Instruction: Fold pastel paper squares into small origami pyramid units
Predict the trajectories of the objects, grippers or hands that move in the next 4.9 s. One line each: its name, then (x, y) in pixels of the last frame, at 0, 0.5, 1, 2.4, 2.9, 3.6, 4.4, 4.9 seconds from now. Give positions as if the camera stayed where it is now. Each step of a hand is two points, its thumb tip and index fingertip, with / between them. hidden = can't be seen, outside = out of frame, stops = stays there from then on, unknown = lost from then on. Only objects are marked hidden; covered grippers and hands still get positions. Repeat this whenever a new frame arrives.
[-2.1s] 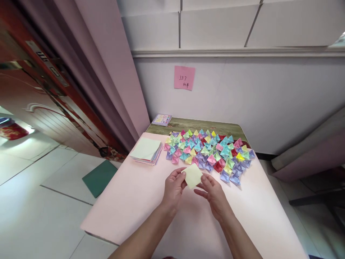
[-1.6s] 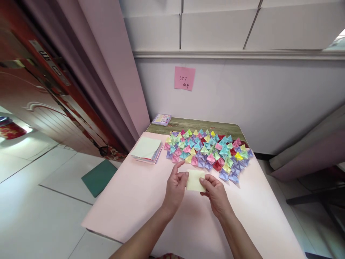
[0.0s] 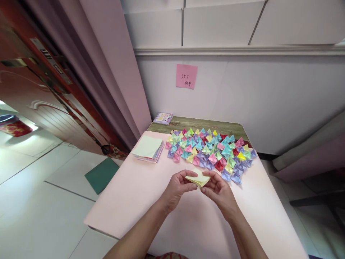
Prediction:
pale yellow origami paper: (198, 178) (199, 180) (200, 183) (201, 183) (198, 179) (193, 192) (198, 195) (199, 192)
left hand: (198, 186)/(197, 176) (195, 179)/(198, 178) (197, 178)/(202, 182) (197, 178)/(199, 181) (196, 180)/(195, 183) (194, 195)/(192, 187) (195, 196)/(193, 194) (196, 197)/(192, 193)
right hand: (202, 188)/(203, 175) (205, 184)/(204, 178) (200, 186)/(201, 181) (205, 180)/(203, 182) (204, 181)/(204, 182) (195, 191)/(195, 191) (203, 194)/(203, 194) (204, 194)/(204, 192)

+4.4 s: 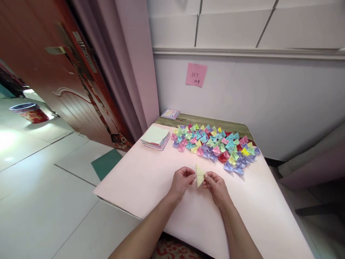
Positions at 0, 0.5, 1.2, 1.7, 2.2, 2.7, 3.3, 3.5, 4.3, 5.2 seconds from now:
pale yellow origami paper: (199, 176) (200, 174) (198, 174) (198, 172) (197, 171) (193, 160) (194, 157) stops
left hand: (197, 176)/(194, 175) (198, 177)/(194, 175) (197, 174)/(194, 172) (199, 174)/(195, 173) (197, 169)/(196, 174) (192, 157)/(192, 162) (191, 154)/(191, 159) (193, 155)/(191, 156) (195, 158)/(193, 160) (195, 156)/(195, 160)
right hand: (204, 175)/(204, 177) (205, 176)/(205, 177) (202, 175)/(202, 178) (202, 174)/(203, 176) (202, 174)/(200, 177) (195, 161)/(193, 161) (198, 156)/(197, 157) (196, 156)/(197, 159) (195, 156)/(194, 156) (197, 157)/(198, 153)

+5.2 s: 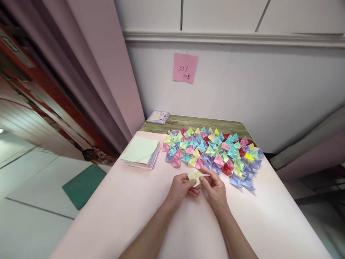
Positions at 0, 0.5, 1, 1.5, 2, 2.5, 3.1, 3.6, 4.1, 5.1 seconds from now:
pale yellow origami paper: (195, 177) (195, 177) (195, 174) (196, 178) (197, 184) (197, 177) (197, 179) (198, 184) (198, 184) (195, 179)
right hand: (201, 178)/(201, 170) (201, 183)/(197, 180) (203, 183)/(196, 179) (200, 182)/(197, 178) (198, 182)/(198, 186) (200, 181)/(199, 172) (201, 180)/(199, 182) (201, 183)/(201, 186) (199, 181)/(202, 182) (201, 187)/(194, 182)

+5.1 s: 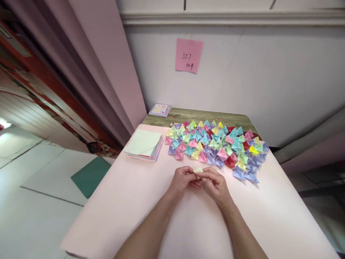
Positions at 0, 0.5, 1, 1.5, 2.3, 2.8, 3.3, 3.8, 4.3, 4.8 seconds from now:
pale yellow origami paper: (198, 171) (201, 170) (199, 170) (200, 171) (200, 171) (200, 172) (199, 177) (196, 177) (196, 177) (197, 180)
left hand: (201, 176)/(197, 176) (199, 170)/(200, 175) (200, 170)/(200, 174) (201, 170)/(200, 175) (202, 174)/(201, 174) (201, 173)/(198, 173) (200, 172)/(196, 179) (182, 161)/(184, 168) (195, 174)/(197, 175) (196, 175)/(197, 177)
right hand: (203, 178)/(197, 174) (202, 177)/(198, 175) (202, 172)/(202, 170) (203, 173)/(202, 176) (201, 175)/(199, 167) (201, 172)/(199, 170) (201, 175)/(200, 176) (209, 169)/(208, 171) (200, 176)/(199, 176) (201, 176)/(200, 177)

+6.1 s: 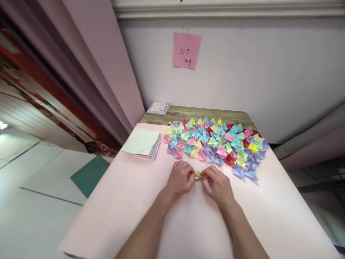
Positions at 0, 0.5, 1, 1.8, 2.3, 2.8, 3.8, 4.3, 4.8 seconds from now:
pale yellow origami paper: (197, 175) (196, 175) (196, 173) hidden hidden hidden (194, 182) (211, 128) hidden
left hand: (193, 175)/(195, 177) (192, 176)/(194, 175) (193, 176)/(194, 174) (193, 171)/(194, 173) (190, 168)/(193, 172) (190, 170)/(194, 173) (189, 176)/(193, 178) (174, 179)/(178, 183) (175, 178)/(178, 182)
right hand: (206, 178)/(202, 177) (202, 176)/(200, 175) (202, 176)/(200, 175) (201, 176)/(199, 177) (202, 171)/(198, 172) unknown

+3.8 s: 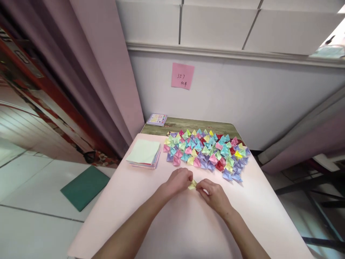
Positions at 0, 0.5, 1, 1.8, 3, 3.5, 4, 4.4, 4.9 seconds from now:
pale yellow origami paper: (192, 186) (205, 139) hidden hidden hidden hidden hidden hidden hidden
pale green paper square: (143, 151) (143, 151) (143, 151) (143, 153) (196, 186) (201, 183) (193, 174) (195, 175) (197, 183)
left hand: (188, 180)/(191, 182) (175, 184)/(179, 188) (176, 183)/(178, 187) (149, 167)/(151, 164) (185, 198)/(190, 196) (195, 206)/(187, 180) (188, 175)/(186, 170) (189, 175)/(189, 169) (186, 175)/(188, 176)
right hand: (201, 188)/(197, 190) (208, 146)/(206, 147) (209, 155)/(208, 155) (207, 189)/(206, 187) (207, 194)/(211, 178) (209, 195)/(206, 190) unknown

